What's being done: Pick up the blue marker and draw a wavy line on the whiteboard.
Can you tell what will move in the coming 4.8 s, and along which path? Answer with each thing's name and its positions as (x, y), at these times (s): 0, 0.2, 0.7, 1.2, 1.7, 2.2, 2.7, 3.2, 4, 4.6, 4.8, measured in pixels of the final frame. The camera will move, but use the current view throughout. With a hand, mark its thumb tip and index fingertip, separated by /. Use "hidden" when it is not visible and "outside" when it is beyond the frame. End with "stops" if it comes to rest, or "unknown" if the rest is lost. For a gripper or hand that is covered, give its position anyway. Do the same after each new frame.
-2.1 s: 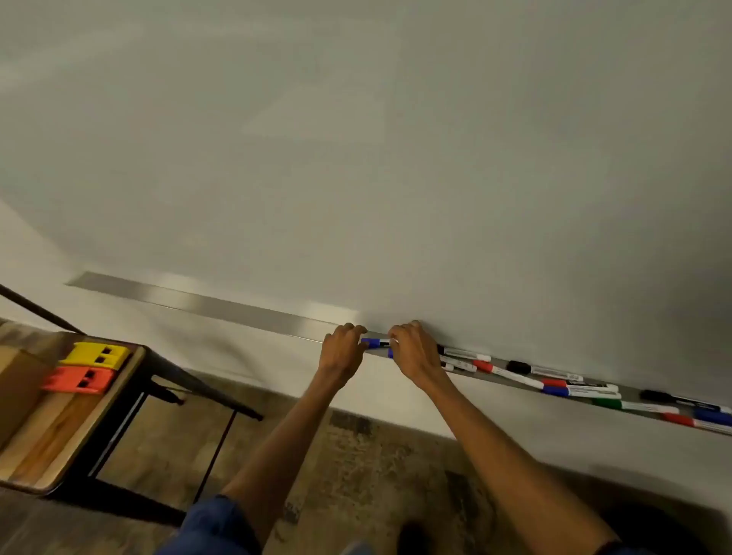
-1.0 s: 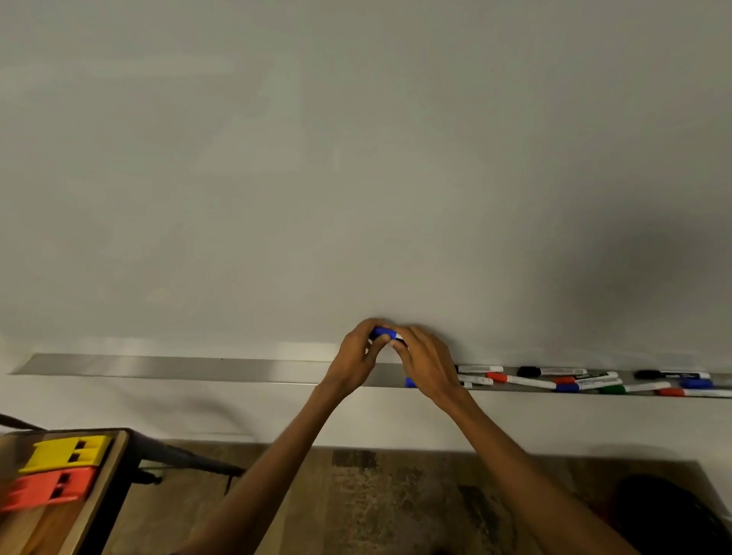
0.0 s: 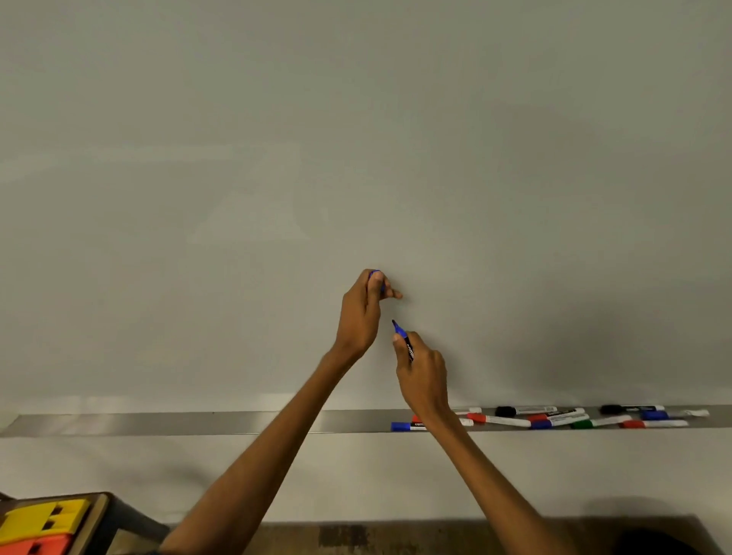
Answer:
blue marker with black label: (408, 344) (423, 302) (463, 185) (495, 33) (484, 49) (472, 142) (519, 78) (556, 31) (521, 145) (428, 189) (412, 224)
blue marker cap: (375, 272) (355, 249) (362, 79) (366, 42) (367, 44) (367, 44) (368, 45) (368, 47) (360, 38) (350, 160) (348, 196)
left hand: (373, 274)/(387, 291) (361, 244)/(365, 253) (363, 75)/(330, 24) (371, 38)/outside (372, 40)/outside (372, 37)/outside (372, 37)/outside (372, 38)/outside (357, 40)/outside (337, 132)/(359, 152) (337, 174)/(359, 185)
right hand: (398, 338)/(397, 341) (413, 289)/(419, 278) (454, 169)/(444, 156) outside (467, 14)/(479, 19) (458, 109)/(465, 120) (502, 48)/(508, 61) outside/(550, 8) (507, 114)/(509, 124) (405, 164)/(405, 169) (390, 203)/(389, 209)

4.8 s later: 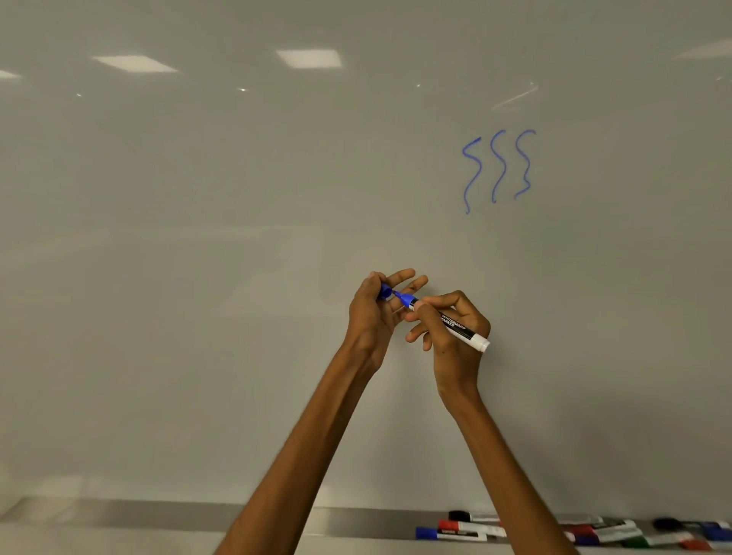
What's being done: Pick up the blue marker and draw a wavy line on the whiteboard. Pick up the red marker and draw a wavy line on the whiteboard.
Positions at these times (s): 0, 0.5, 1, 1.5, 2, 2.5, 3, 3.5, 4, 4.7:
blue marker with black label: (444, 320) (442, 342) (430, 363) (392, 400) (327, 493) (317, 523) (314, 526) stops
blue marker cap: (384, 292) (401, 323) (394, 365) (357, 409) (300, 488) (294, 516) (291, 523) stops
left hand: (375, 273)/(395, 283) (389, 315)/(410, 315) (389, 363)/(395, 359) (363, 417)/(364, 405) (299, 498)/(301, 487) (285, 517)/(293, 515) (282, 524)/(288, 518) (292, 536)/(294, 524) (370, 507)/(364, 506) (427, 536)/(427, 531)
right hand: (424, 301)/(423, 306) (422, 329)/(422, 328) (419, 352)/(414, 360) (384, 390)/(379, 402) (342, 500)/(339, 495) (333, 524)/(330, 524) (330, 527)/(328, 519) (334, 530)/(334, 515) (396, 521)/(395, 511) (442, 540)/(441, 526)

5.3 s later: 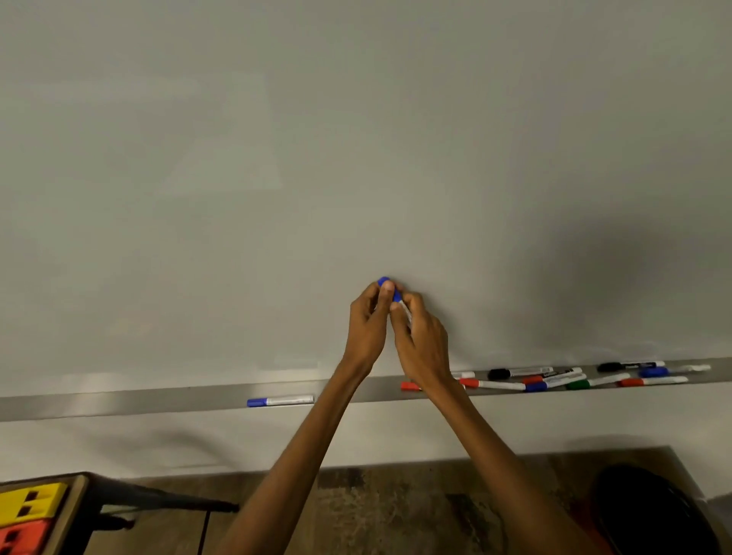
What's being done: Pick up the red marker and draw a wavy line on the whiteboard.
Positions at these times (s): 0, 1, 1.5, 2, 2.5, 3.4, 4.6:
blue marker with white barrel: (404, 308) (392, 174) (418, 180) outside outside outside outside
blue marker cap: (387, 285) (378, 140) outside outside outside outside outside
left hand: (388, 287)/(403, 298) (359, 123)/(401, 144) outside/(320, 6) outside outside outside outside
right hand: (395, 305)/(394, 297) (391, 158)/(381, 177) (429, 145)/(400, 202) outside outside outside outside

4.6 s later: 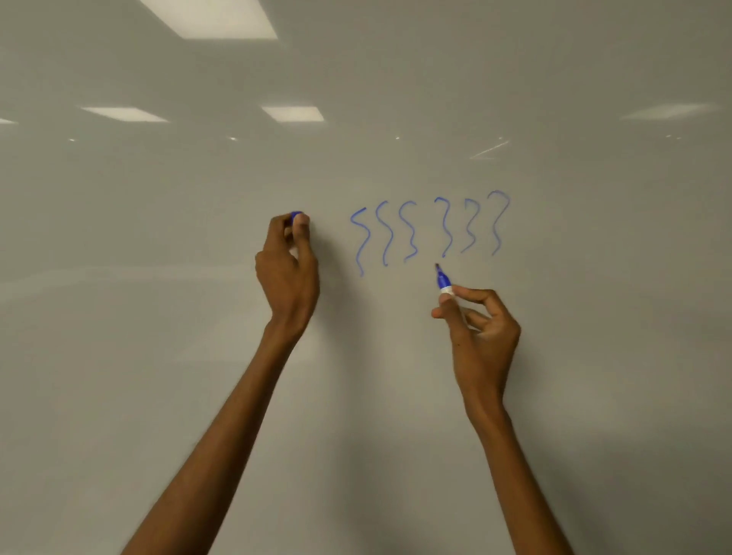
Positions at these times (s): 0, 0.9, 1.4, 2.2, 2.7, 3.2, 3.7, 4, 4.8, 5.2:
blue marker with white barrel: (451, 300) (315, 465) (304, 520) outside outside outside outside stops
blue marker cap: (296, 216) (290, 454) (279, 508) outside outside outside outside stops
left hand: (295, 217)/(305, 223) (281, 443)/(292, 448) (281, 500)/(288, 506) outside outside outside outside outside outside outside
right hand: (450, 295)/(452, 296) (299, 466)/(303, 457) (291, 514)/(298, 508) outside outside outside outside outside outside outside

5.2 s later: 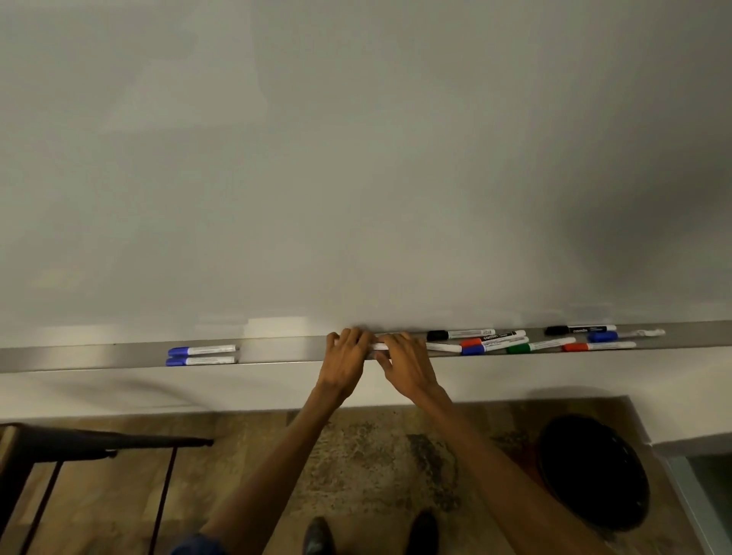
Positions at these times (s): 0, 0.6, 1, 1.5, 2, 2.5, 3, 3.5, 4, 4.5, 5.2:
red marker: (376, 347) (392, 343) (410, 340) (459, 122) hidden hidden outside hidden hidden hidden outside
red marker cap: hidden (372, 341) (340, 327) (335, 193) hidden hidden hidden hidden hidden hidden outside
left hand: (355, 350)/(367, 342) (365, 344)/(367, 341) (327, 332)/(339, 329) (322, 191)/(335, 181) unknown
right hand: (379, 355)/(383, 343) (375, 347)/(377, 335) (384, 337)/(391, 336) (459, 127)/(472, 91) unknown

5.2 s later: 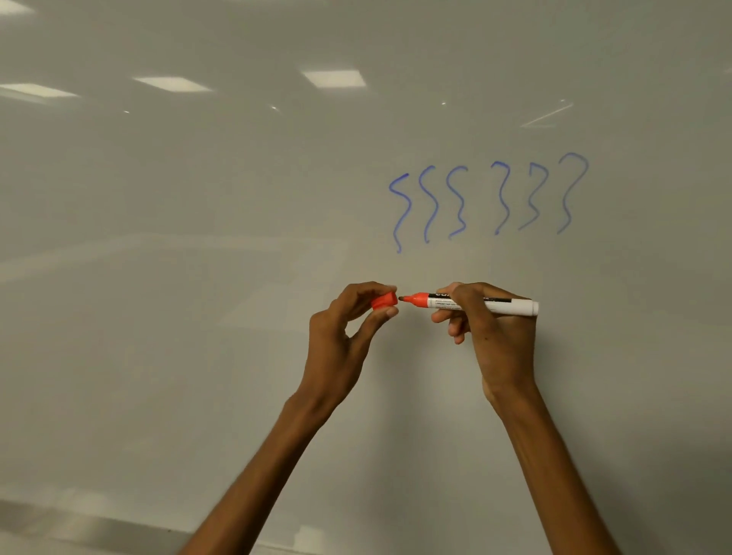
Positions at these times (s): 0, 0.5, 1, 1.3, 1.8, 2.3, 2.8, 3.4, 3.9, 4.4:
red marker: (471, 304) (451, 326) (483, 378) (519, 450) outside outside outside hidden hidden hidden
red marker cap: (384, 301) (396, 330) (430, 379) (471, 444) outside outside outside hidden hidden hidden
left hand: (392, 308)/(389, 290) (398, 330)/(407, 322) (440, 383)/(448, 373) (482, 459)/(482, 440) outside outside outside outside outside outside/(475, 552)
right hand: (452, 282)/(441, 290) (444, 305)/(426, 318) (475, 351)/(447, 366) (540, 434)/(537, 440) outside outside outside outside outside outside

